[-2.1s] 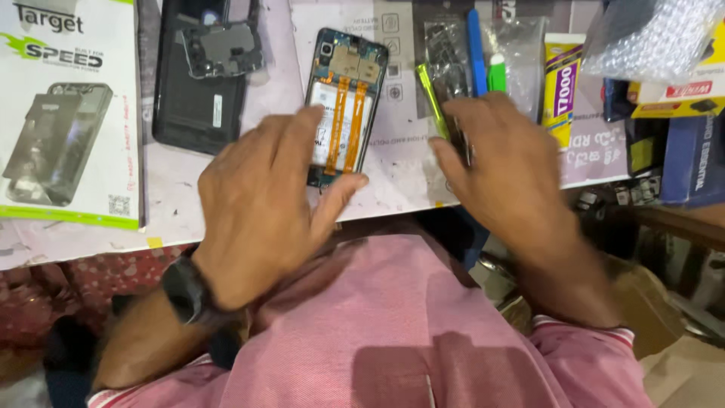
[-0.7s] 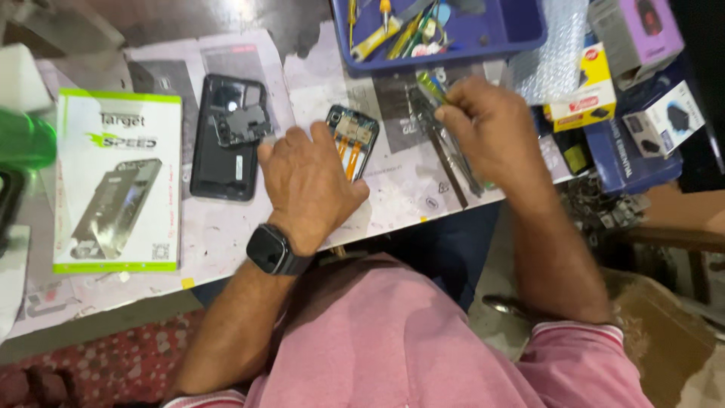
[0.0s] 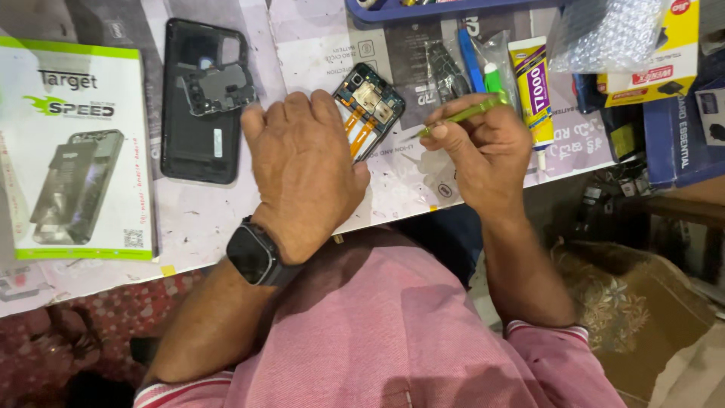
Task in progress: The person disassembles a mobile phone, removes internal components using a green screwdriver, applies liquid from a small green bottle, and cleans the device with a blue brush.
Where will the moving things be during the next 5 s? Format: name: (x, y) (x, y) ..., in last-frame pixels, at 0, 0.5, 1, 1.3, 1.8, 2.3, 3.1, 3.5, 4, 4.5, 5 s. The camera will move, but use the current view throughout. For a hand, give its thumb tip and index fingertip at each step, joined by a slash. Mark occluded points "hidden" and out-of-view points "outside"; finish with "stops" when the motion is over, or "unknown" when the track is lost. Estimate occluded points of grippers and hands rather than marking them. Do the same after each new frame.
opened smartphone with exposed battery: (356, 125) (358, 129) (357, 138) (351, 127) (352, 131) (354, 131) (353, 134) (340, 137) stops
thin lime-green screwdriver: (459, 117) (468, 117) (478, 112) (429, 118) (421, 121) stops
green utility knife: (494, 84) (494, 84) (494, 84) (494, 84) (494, 84) (494, 84) (530, 92) (445, 148) (474, 135) (441, 219) (442, 201)
left hand: (360, 163)/(326, 111) (356, 154)/(321, 118) (349, 157)/(343, 123) (350, 144)/(338, 104) (349, 134)/(344, 101) (349, 129)/(313, 44) (345, 136)/(315, 53) (331, 142)/(332, 106) (330, 140)/(335, 110) stops
right hand: (440, 127)/(449, 114) (448, 130)/(471, 117) (451, 131)/(474, 109) (414, 151)/(426, 106) (482, 139)/(490, 129) (468, 156)/(473, 147) (524, 124)/(534, 88) (428, 158)/(440, 138) (443, 129)/(457, 125) (418, 210)/(422, 199) (432, 203)/(431, 189)

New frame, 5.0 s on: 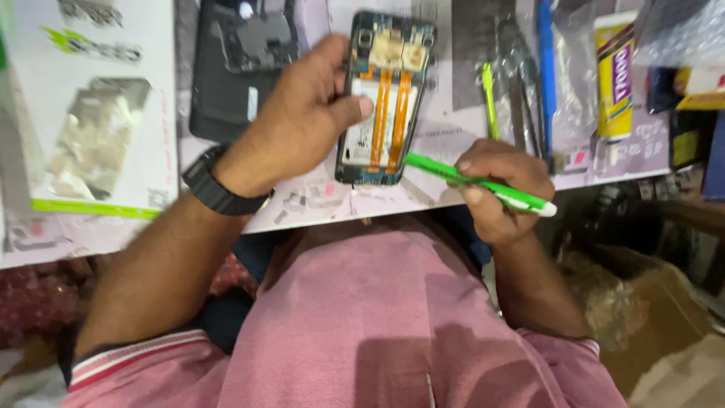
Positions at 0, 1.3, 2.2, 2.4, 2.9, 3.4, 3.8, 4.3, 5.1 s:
green utility knife: (479, 185) (489, 118) (498, 126) (497, 128) (494, 124) (486, 125) (492, 139) (474, 125) (458, 86)
left hand: (372, 106)/(381, 68) (372, 94)/(388, 53) (378, 96)/(389, 63) (378, 96)/(390, 63) (374, 94)/(388, 59) (372, 95)/(375, 68) (372, 100)/(376, 78) (366, 93)/(359, 37) (384, 86)/outside
right hand: (469, 185)/(470, 170) (520, 142)/(510, 110) (539, 141)/(519, 119) (540, 142)/(516, 126) (534, 136)/(521, 118) (506, 145)/(507, 116) (506, 159)/(517, 132) (482, 140)/(482, 123) (465, 110)/(468, 89)

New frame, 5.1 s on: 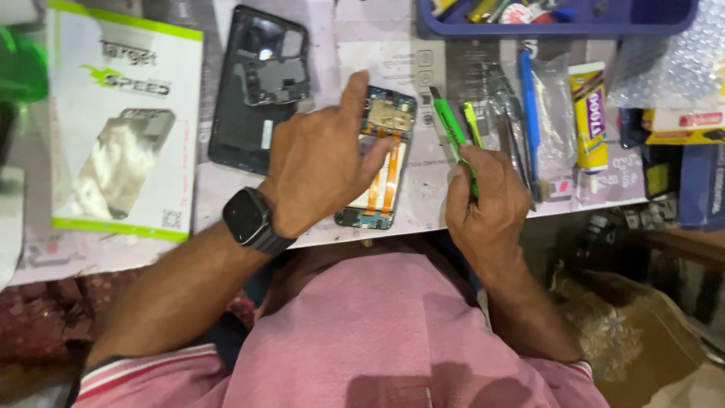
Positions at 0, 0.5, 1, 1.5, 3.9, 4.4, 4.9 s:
green utility knife: (457, 142) (435, 141) (443, 155) (444, 145) (451, 145) stops
green plastic bottle: (19, 66) (19, 66) outside outside hidden hidden hidden
blue brush: (530, 118) (530, 118) (530, 118) (530, 118) (539, 93) (542, 88) hidden
left hand: (390, 144)/(359, 69) (254, 89)/(147, 69) outside (376, 42)/outside unknown
right hand: (464, 166)/(466, 149) (444, 161)/(447, 147) (451, 172)/(456, 158) (442, 164)/(454, 152) (543, 117)/(555, 100) (538, 99)/(553, 88) unknown

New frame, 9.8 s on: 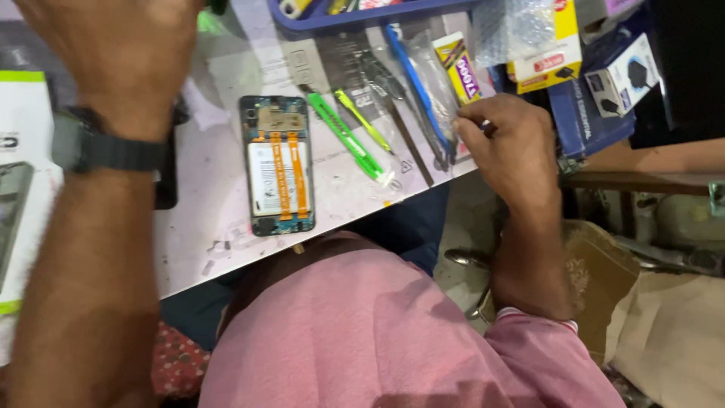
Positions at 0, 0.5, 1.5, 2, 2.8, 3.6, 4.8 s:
blue brush: (417, 91) (435, 64) (457, 120) (361, 136) (343, 149) (349, 132) (338, 121)
right hand: (455, 118)/(462, 108) (446, 94)/(456, 92) (429, 154)/(434, 124) (374, 158)/(367, 145) (367, 165)/(350, 141) (374, 154)/(350, 136) (360, 144)/(346, 123)

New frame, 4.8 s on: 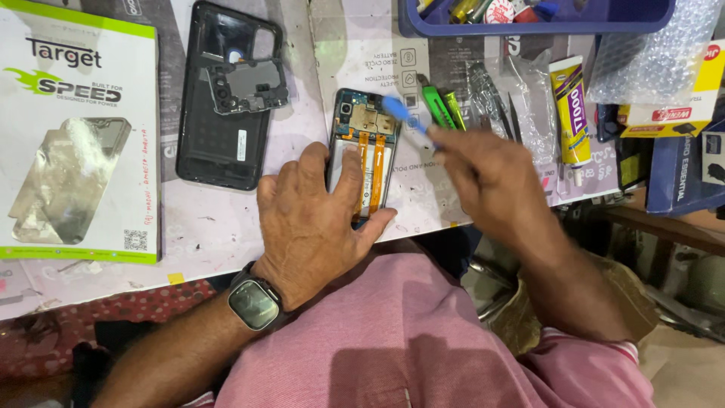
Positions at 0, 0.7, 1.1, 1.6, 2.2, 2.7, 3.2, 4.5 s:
blue brush: (428, 133) (422, 126) (418, 143) (408, 148) (398, 135) (405, 134) (399, 139) (380, 109)
right hand: (441, 161)/(435, 136) (430, 153)/(423, 128) (434, 159)/(425, 136) (421, 163)/(408, 139) (415, 159)/(402, 134) (424, 163)/(409, 138) (417, 159)/(406, 133) (397, 131)/(387, 105)

